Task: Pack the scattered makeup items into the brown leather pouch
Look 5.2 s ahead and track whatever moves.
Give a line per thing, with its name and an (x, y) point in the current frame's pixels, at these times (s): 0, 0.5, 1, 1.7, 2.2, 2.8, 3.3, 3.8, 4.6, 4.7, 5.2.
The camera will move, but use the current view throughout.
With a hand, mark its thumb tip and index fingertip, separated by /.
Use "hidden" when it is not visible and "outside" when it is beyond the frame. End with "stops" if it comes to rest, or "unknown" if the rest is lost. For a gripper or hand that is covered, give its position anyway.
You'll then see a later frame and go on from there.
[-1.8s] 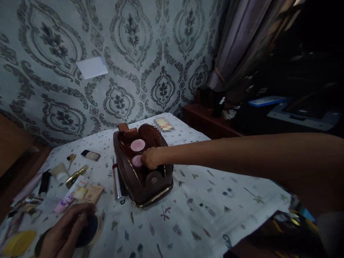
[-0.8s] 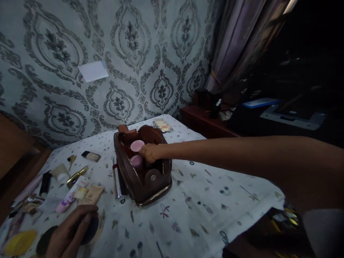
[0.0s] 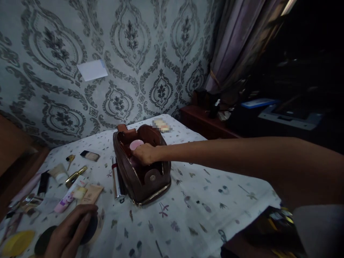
cream jar with navy blue lid: (90, 227) (90, 227) (90, 227) (90, 227) (90, 227) (90, 227) (90, 227) (90, 227) (93, 226) (93, 227) (95, 241)
left hand: (89, 216)/(93, 209) (89, 215)/(94, 209) (90, 216)/(95, 210) (90, 215)/(95, 209) (89, 217)/(94, 210) (89, 215)/(94, 208) (72, 215)/(76, 210) (68, 225)/(71, 217) (88, 236)/(79, 218) (89, 236)/(79, 218) (79, 246)/(79, 222)

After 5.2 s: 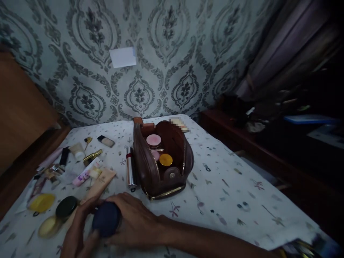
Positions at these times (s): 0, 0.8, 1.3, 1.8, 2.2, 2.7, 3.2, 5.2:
cream jar with navy blue lid: (106, 219) (174, 137) (159, 155) hidden hidden hidden hidden (163, 169)
left hand: (97, 221)/(96, 199) (147, 187)/(158, 173) (151, 183)/(159, 170) (149, 183)/(159, 170) (149, 183)/(159, 170) (150, 185)/(159, 170) (151, 186)/(159, 170) (57, 209)/(59, 197)
right hand: (103, 250)/(102, 205) (173, 148)/(175, 128) (163, 167)/(156, 150) (162, 173)/(149, 158) (165, 172)/(154, 162) (167, 178)/(155, 165) (166, 175)/(154, 166) unknown

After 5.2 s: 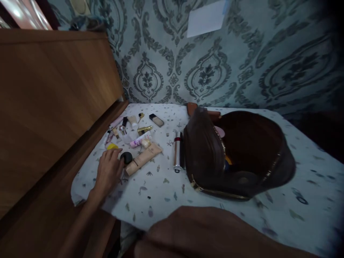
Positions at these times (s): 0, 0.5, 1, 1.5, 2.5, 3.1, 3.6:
green jar with dark lid: (126, 158) (126, 158) (134, 154) (160, 168) (163, 167) stops
left hand: (123, 158)/(124, 150) (128, 160)/(128, 151) (129, 151)/(133, 147) (157, 162)/(158, 164) (159, 160)/(163, 161) (161, 156)/(164, 164) (159, 157)/(163, 160)

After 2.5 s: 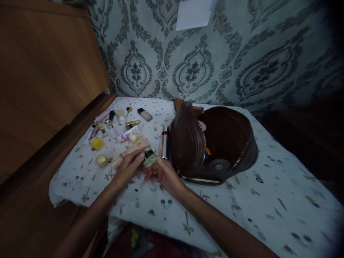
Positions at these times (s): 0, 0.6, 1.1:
right hand: (158, 156)/(148, 166) (156, 159)/(150, 158) (157, 159)/(148, 160)

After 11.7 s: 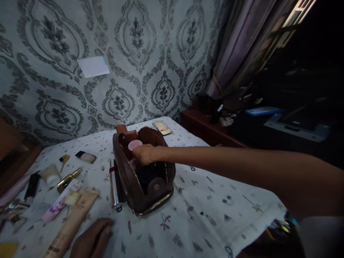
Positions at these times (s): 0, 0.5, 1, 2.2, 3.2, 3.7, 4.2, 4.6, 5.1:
white jar with yellow lid: (6, 250) (6, 250) (6, 250) (6, 250) (68, 226) (79, 217) (75, 221) (102, 237) (152, 222)
right hand: (138, 168)/(138, 162) (154, 179)/(143, 172) (152, 177)/(144, 172) (58, 244)/(68, 240) (50, 255)/(59, 227) (65, 227)/(69, 225) (48, 251)/(61, 221) outside/(84, 236) outside/(142, 209)

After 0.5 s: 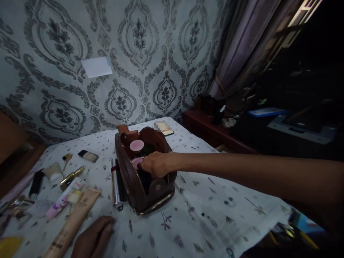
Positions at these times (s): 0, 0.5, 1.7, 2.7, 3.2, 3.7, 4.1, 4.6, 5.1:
white jar with yellow lid: (9, 247) (9, 247) (9, 247) (70, 224) (81, 215) (77, 219) (104, 235) (153, 221) (160, 151)
right hand: (155, 179)/(144, 171) (153, 177)/(145, 172) (61, 240)/(71, 236) (54, 250)/(62, 224) (68, 224)/(71, 222) (52, 245)/(64, 218) outside/(87, 233) outside/(143, 207) (159, 160)/(156, 145)

